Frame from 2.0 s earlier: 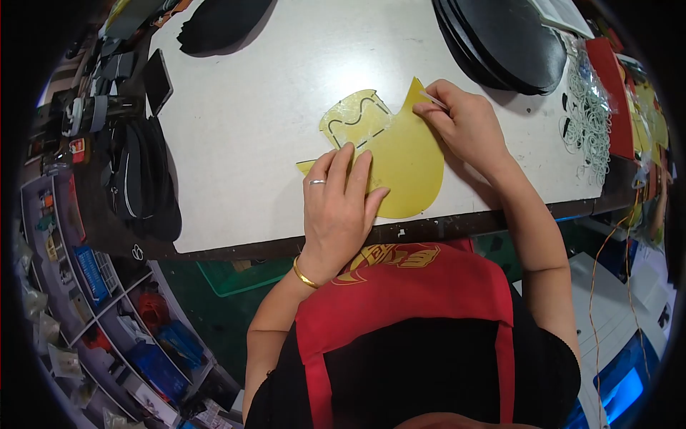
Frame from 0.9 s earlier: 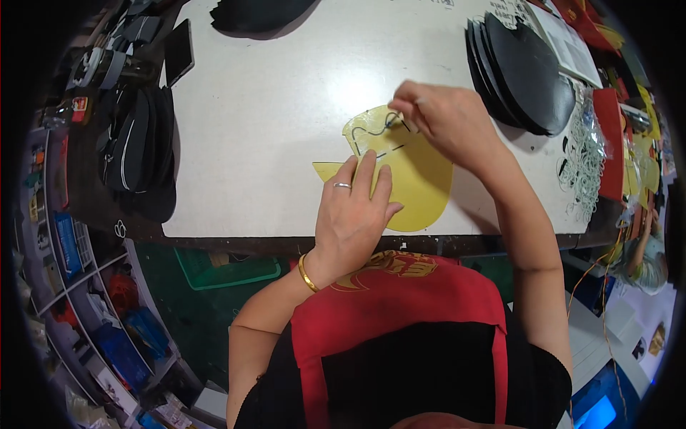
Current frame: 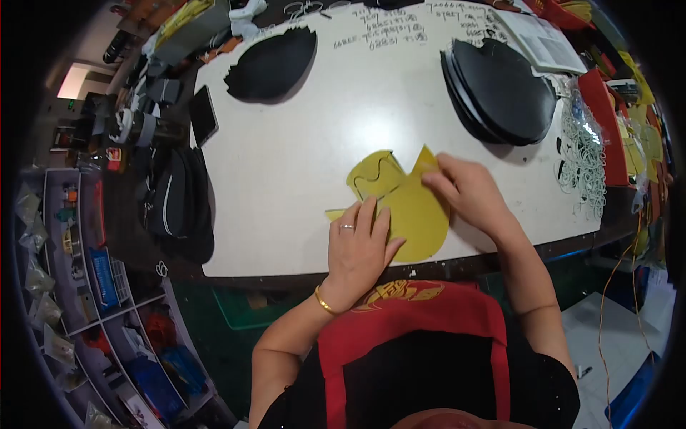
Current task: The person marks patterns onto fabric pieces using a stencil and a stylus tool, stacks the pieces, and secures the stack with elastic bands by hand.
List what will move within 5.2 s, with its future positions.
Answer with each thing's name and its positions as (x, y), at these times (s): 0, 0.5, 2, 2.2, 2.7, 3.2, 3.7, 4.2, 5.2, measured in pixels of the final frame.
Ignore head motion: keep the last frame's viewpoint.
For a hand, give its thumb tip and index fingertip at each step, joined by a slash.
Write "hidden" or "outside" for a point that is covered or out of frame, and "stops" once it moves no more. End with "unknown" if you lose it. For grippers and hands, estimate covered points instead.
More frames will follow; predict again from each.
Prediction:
yellow stencil: (401, 208) (551, 96) (398, 211) (398, 211) (398, 211) (398, 211) (486, 111) (516, 116) (411, 200)
thin silver stylus: hidden hidden (441, 147) (377, 176) (394, 148) (429, 167) hidden hidden (446, 152)
black notched fabric piece: (274, 64) (291, 75) hidden hidden hidden hidden hidden (512, 89) (512, 89)
black notched fabric piece: hidden hidden (271, 84) (271, 84) (271, 84) (271, 84) (271, 84) (393, 174) hidden
left hand: (396, 243)/(389, 207) (302, 112)/(310, 102) (387, 235)/(384, 208) (387, 234)/(386, 207) (387, 235)/(386, 208) (387, 234)/(387, 207) (343, 169)/(341, 133) (385, 227)/(403, 207) (401, 229)/(396, 197)
right hand: (433, 178)/(436, 173) (608, 122)/(597, 116) (416, 150)/(423, 150) (359, 183)/(365, 179) (385, 142)/(398, 138) (422, 161)/(427, 158) (547, 97)/(540, 94) (574, 140)/(568, 134) (436, 160)/(445, 154)

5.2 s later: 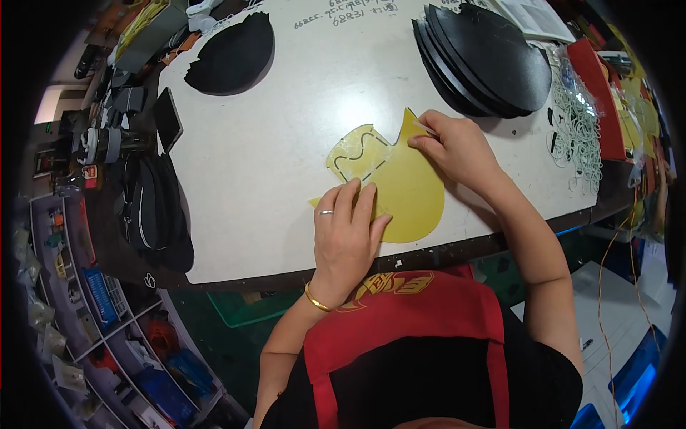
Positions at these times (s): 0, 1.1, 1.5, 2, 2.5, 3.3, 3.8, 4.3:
yellow stencil: (390, 186) (385, 190) (385, 190) (387, 187) (534, 59) (394, 184) (396, 184) (389, 190)
thin silver stylus: (426, 129) (367, 134) (382, 168) hidden hidden (437, 131) (436, 133) (367, 156)
black notched fabric piece: (234, 56) (234, 56) (234, 56) (234, 56) (245, 63) hidden hidden hidden
left hand: (381, 218)/(371, 185) (383, 223)/(373, 189) (383, 223)/(376, 189) (385, 225)/(379, 193) (267, 99)/(271, 80) (384, 222)/(372, 187) (387, 222)/(375, 189) (387, 219)/(380, 183)
right hand: (414, 139)/(425, 131) (355, 132)/(367, 124) (366, 178)/(379, 168) (415, 139)/(419, 136) (597, 74)/(587, 66) (423, 145)/(431, 135) (423, 143)/(433, 136) (350, 156)/(356, 151)

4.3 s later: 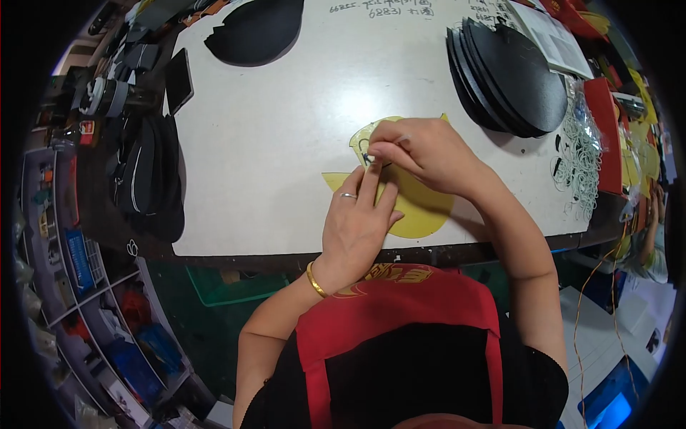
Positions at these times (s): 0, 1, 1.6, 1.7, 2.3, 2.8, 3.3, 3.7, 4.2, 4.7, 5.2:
yellow stencil: (407, 187) (407, 187) (407, 187) (402, 179) (554, 99) (407, 185) stops
thin silver stylus: (389, 147) (425, 145) hidden hidden hidden (456, 139) (455, 142) (476, 133) (393, 134) (420, 162) hidden
black notched fabric piece: (257, 30) (257, 30) (257, 30) (257, 30) (329, 96) hidden hidden hidden hidden hidden hidden
left hand: (394, 213)/(395, 177) (394, 212)/(393, 177) (394, 215)/(393, 179) (394, 216)/(394, 179) (349, 139)/(353, 137) (388, 221)/(388, 183) (392, 217)/(393, 184) stops
right hand: (374, 144)/(378, 141) (417, 140)/(424, 138) (454, 106)/(450, 105) (441, 136)/(446, 131) (610, 128)/(599, 118) (440, 148)/(449, 142) (441, 148)/(452, 143) (459, 121)/(463, 125) (377, 127)/(391, 121) (405, 162)/(419, 156) (456, 142)/(459, 139)

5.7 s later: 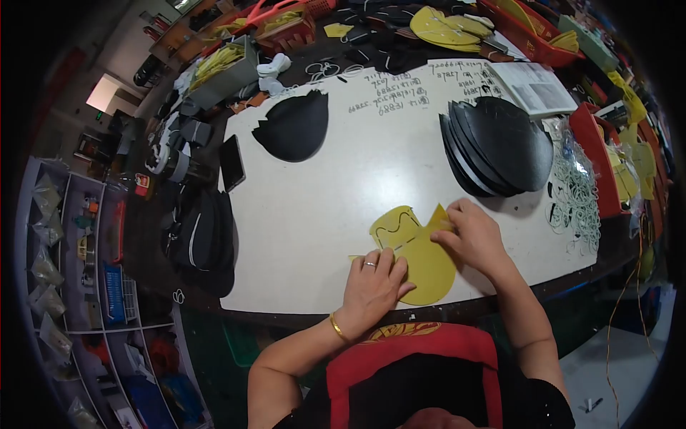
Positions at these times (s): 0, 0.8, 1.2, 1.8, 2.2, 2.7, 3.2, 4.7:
yellow stencil: (414, 256) (448, 204) (409, 254) stops
thin silver stylus: hidden hidden (454, 226) (451, 229) (429, 227) (397, 225) (398, 218) hidden
black notched fabric piece: (294, 127) (393, 256) (505, 146) stops
left hand: (408, 286)/(401, 259) (417, 304)/(418, 285) (400, 277)/(393, 248) (402, 276)/(396, 251) (402, 276)/(396, 251) (403, 276)/(402, 251) (403, 276)/(400, 250) (405, 281)/(406, 254)
right hand: (438, 231)/(446, 220) (501, 198)/(499, 196) (442, 226)/(448, 222) (439, 225)/(450, 222) (458, 203)/(460, 204) (392, 217)/(395, 222) (391, 214)/(401, 209) (437, 238)/(439, 224)

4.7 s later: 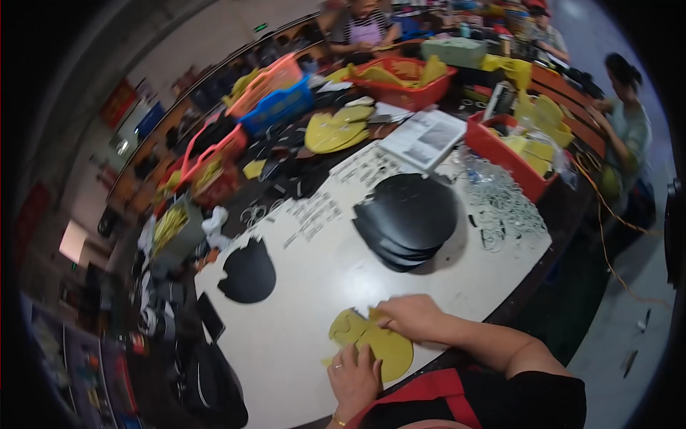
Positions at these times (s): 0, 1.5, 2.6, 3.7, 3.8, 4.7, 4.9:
yellow stencil: (373, 343) (382, 349) (386, 358) (382, 350) stops
thin silver stylus: hidden hidden (410, 318) (360, 327) (355, 328) (364, 337) (367, 332)
left hand: (380, 364)/(367, 345) (375, 379)/(365, 364) (375, 378)/(361, 361) (386, 378)/(371, 361) stops
right hand: (384, 322)/(383, 311) (398, 325)/(397, 311) (398, 324)/(403, 315) (358, 310)/(358, 302) (349, 333)/(352, 328) (352, 348)/(360, 337) (359, 336)/(366, 327)

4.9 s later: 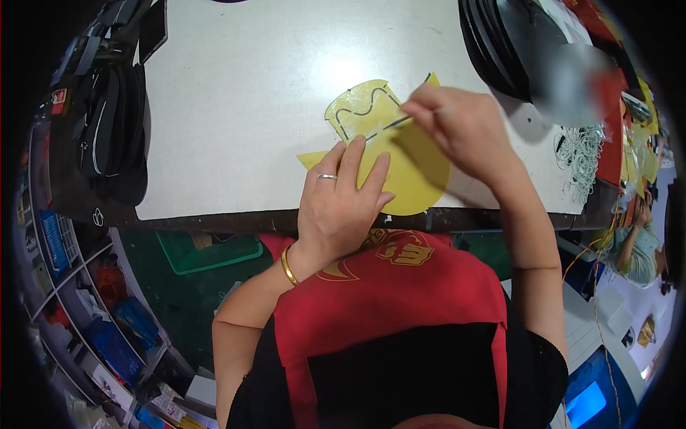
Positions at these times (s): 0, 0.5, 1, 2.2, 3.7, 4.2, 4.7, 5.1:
yellow stencil: (393, 150) (429, 133) (579, 79) (379, 141) stops
thin silver stylus: (418, 115) hidden hidden (432, 99) (345, 108) (400, 55) (384, 64) (383, 117)
black notched fabric piece: outside outside outside (427, 74) hidden hidden hidden hidden
left hand: (381, 196)/(386, 159) (381, 178)/(395, 128) outside (367, 179)/(363, 139) (371, 181)/(368, 145) unknown
right hand: (405, 110)/(418, 106) (488, 100)/(489, 94) (623, 119)/(615, 118) (421, 96)/(435, 94) (328, 103)/(337, 98) (368, 58)/(384, 62) (369, 59)/(385, 56) (369, 114)/(384, 105)

